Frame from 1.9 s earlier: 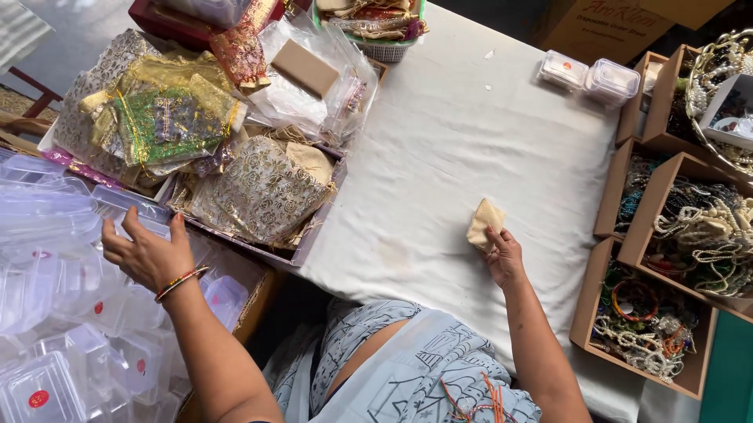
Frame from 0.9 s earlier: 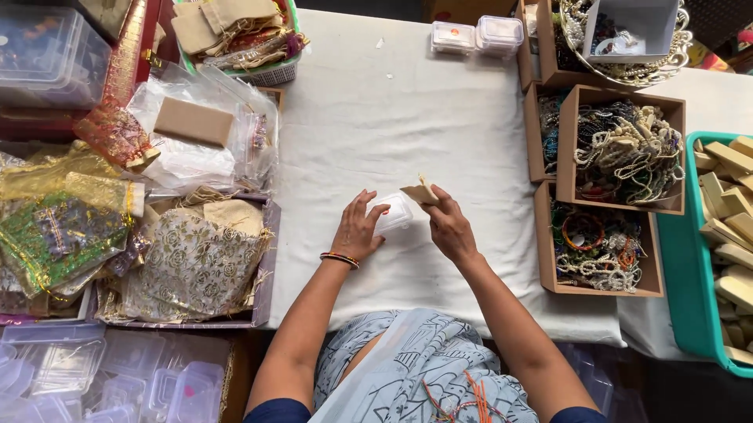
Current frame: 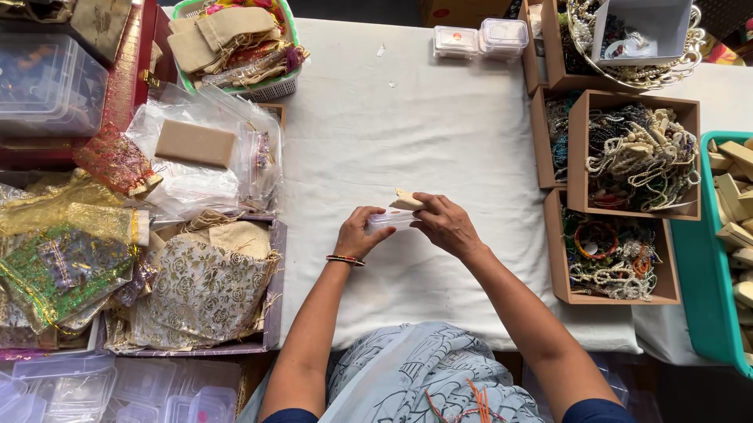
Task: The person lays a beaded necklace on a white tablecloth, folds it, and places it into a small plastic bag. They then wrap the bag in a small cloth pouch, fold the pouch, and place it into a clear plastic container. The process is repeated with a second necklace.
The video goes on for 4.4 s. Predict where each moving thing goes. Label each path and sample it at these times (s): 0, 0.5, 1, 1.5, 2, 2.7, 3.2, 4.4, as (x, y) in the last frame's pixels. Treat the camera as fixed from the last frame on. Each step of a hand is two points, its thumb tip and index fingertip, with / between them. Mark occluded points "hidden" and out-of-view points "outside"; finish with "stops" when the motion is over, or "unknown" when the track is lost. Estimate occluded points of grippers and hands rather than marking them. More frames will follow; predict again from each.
small beige cloth pouch: (406, 201) (406, 206) (450, 170) (401, 226) (411, 228) (407, 225) (409, 233) (412, 232)
left hand: (395, 233)/(380, 207) (391, 229)/(378, 208) (394, 247)/(383, 202) (401, 251)/(386, 202) (411, 246)/(410, 222) (411, 241)/(407, 210) (398, 247)/(413, 214) (412, 248)/(410, 224)
right hand: (413, 223)/(419, 217) (411, 225)/(419, 221) (443, 183)/(444, 176) (413, 229)/(405, 216) (421, 242)/(418, 229) (422, 236)/(421, 230) (413, 252)/(415, 226) (429, 228)/(432, 218)

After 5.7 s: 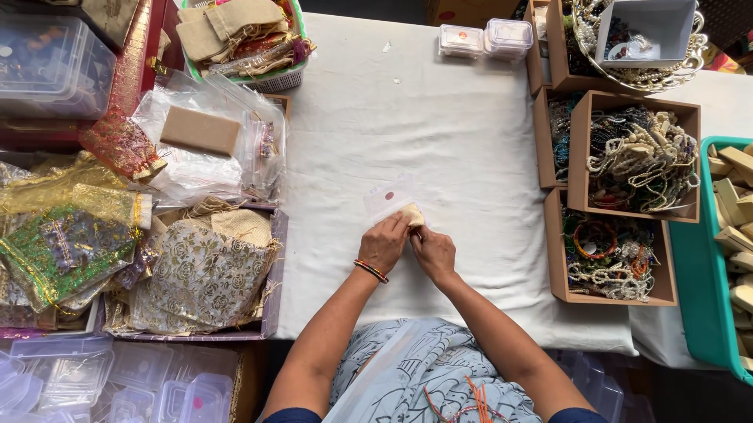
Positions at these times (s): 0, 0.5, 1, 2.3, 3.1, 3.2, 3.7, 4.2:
small beige cloth pouch: (409, 216) (404, 220) (396, 222) (397, 222) (400, 227) stops
left hand: (408, 229)/(405, 216) (397, 245)/(398, 223) (383, 240)/(378, 234) (386, 233)/(383, 232) (401, 255)/(399, 246) (403, 260)/(400, 247) (394, 249)/(395, 245) (395, 235)/(382, 209)
right hand: (414, 233)/(417, 235) (408, 243)/(405, 223) (406, 231)/(407, 226) (408, 229)/(408, 222) (411, 259)/(412, 239) (411, 260)/(412, 241) (418, 242)/(415, 239) (411, 232)/(415, 208)

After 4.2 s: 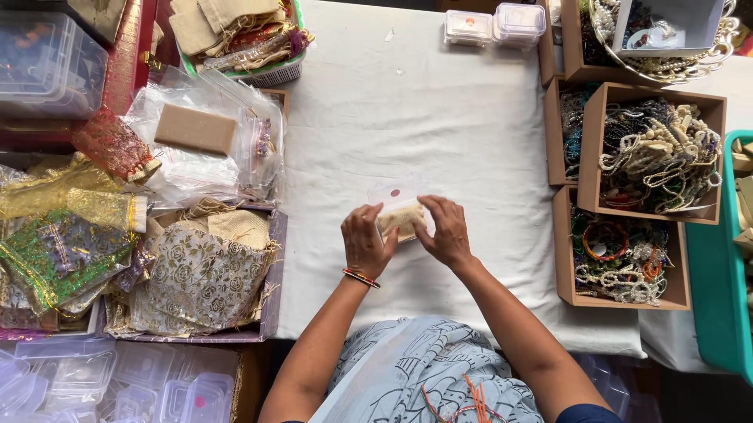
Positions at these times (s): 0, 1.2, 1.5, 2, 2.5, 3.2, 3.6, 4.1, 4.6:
small clear plastic container with red sticker: (400, 217) (392, 224) (448, 91) (467, 18) outside stops
white beaded necklace: hidden hidden hidden hidden hidden (624, 248) (640, 235) (596, 182) (423, 180)
left hand: (397, 229)/(383, 203) (387, 205)/(372, 170) (383, 194)/(372, 168) (384, 198)/(373, 171) (385, 189)/(376, 163) (381, 203)/(382, 187) (381, 215)/(383, 197) (375, 234)/(375, 212) (362, 220)/(360, 206)
right hand: (414, 225)/(418, 201) (411, 235)/(387, 204) (461, 115)/(450, 80) (478, 42)/(469, 6) (418, 186)/(416, 167) (640, 219)/(643, 210) (656, 229)/(665, 224) (634, 160)/(637, 160) (467, 198)/(472, 189)

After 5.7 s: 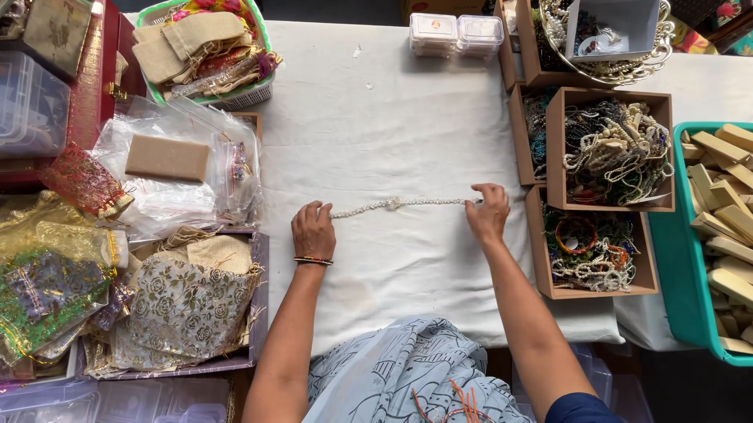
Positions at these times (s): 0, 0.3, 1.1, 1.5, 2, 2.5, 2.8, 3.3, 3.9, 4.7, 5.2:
white beaded necklace: (393, 204) (394, 209) (403, 197) (388, 198) (355, 193) (377, 214) (381, 210) (392, 205) (392, 209) (399, 205) (398, 198)
left hand: (325, 217)/(327, 207) (386, 206)/(382, 205) (397, 199)/(390, 179) (363, 188)/(360, 178) (324, 195)/(332, 196) (302, 210)/(304, 200) (335, 220)/(315, 189) (328, 221)/(309, 195) (314, 217)/(306, 207) (359, 229)/(336, 195) (341, 222)/(319, 192)
right hand: (468, 201)/(474, 190) (399, 209)/(396, 197) (421, 196)/(428, 183) (414, 201)/(426, 200) (482, 177)/(485, 176) (453, 204)/(450, 201) (447, 201)/(437, 184) (457, 213)/(454, 196) (353, 237)/(353, 207) (403, 216)/(415, 189) (467, 209)/(480, 183)

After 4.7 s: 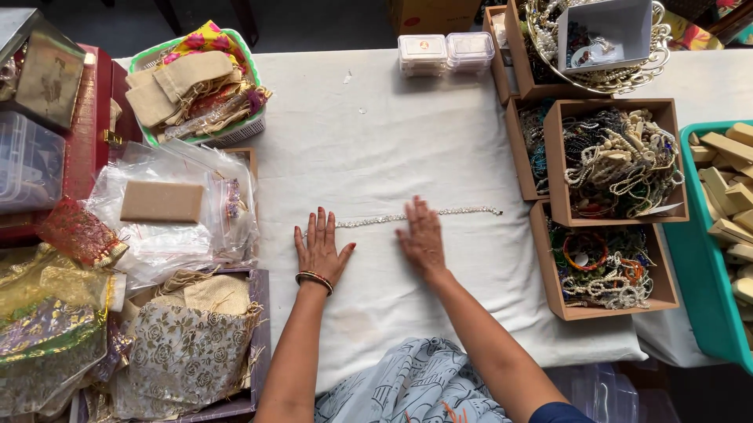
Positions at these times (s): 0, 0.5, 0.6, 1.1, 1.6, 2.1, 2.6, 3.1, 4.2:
left hand: (354, 244)/(330, 211) (336, 238)/(313, 209) (337, 238)/(313, 209) (335, 237)/(313, 209) (327, 235)/(319, 215) (324, 238)/(313, 208) (328, 234)/(317, 210) (327, 233)/(319, 217) (326, 235)/(314, 220)
right hand: (398, 230)/(409, 202) (463, 219)/(475, 192) (482, 209)/(506, 189) (369, 232)/(377, 197) (353, 229)/(364, 194) (479, 209)/(489, 194) (432, 187)/(444, 165) (453, 209)/(460, 188) (421, 228)/(434, 195)

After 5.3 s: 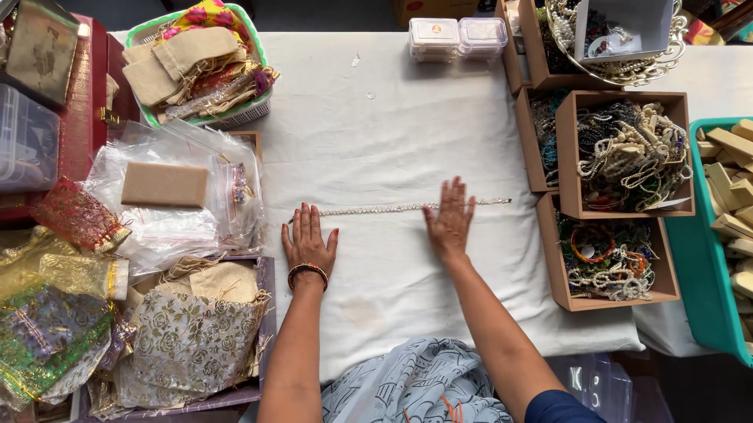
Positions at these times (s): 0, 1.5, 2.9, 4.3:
white beaded necklace: (398, 209) (406, 206) (404, 211) (406, 248)
left hand: (336, 230)/(312, 206) (324, 231)/(314, 207) (325, 225)/(319, 223) (366, 211)/(378, 208)
right hand: (423, 206)/(448, 179) (413, 216)/(428, 182) (481, 198)/(489, 191) (388, 266)/(391, 257)

